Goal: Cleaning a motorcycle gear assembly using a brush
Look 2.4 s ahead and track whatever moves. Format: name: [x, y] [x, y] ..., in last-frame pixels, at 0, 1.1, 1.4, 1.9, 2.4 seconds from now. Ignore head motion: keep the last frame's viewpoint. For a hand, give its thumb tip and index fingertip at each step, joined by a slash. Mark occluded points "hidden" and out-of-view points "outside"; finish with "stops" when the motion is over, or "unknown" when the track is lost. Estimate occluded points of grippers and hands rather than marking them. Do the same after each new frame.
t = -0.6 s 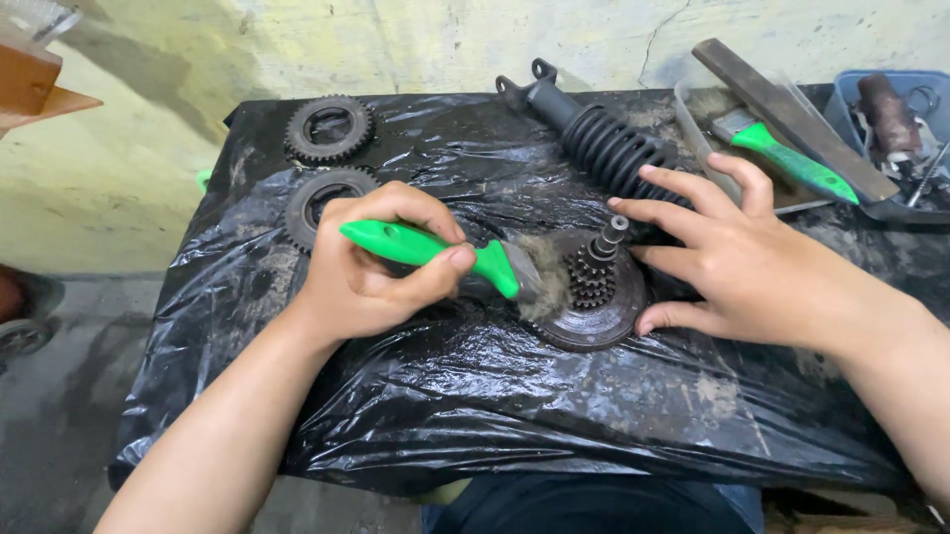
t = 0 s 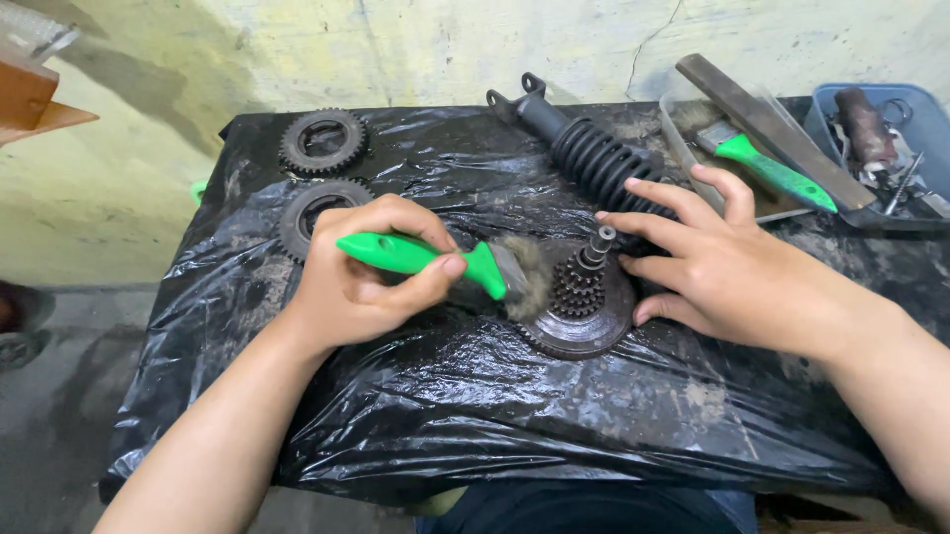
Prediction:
right hand: [641, 317]/[631, 274] [633, 340]/[628, 266] [637, 333]/[627, 267] [632, 352]/[625, 264] [632, 349]/[626, 260]

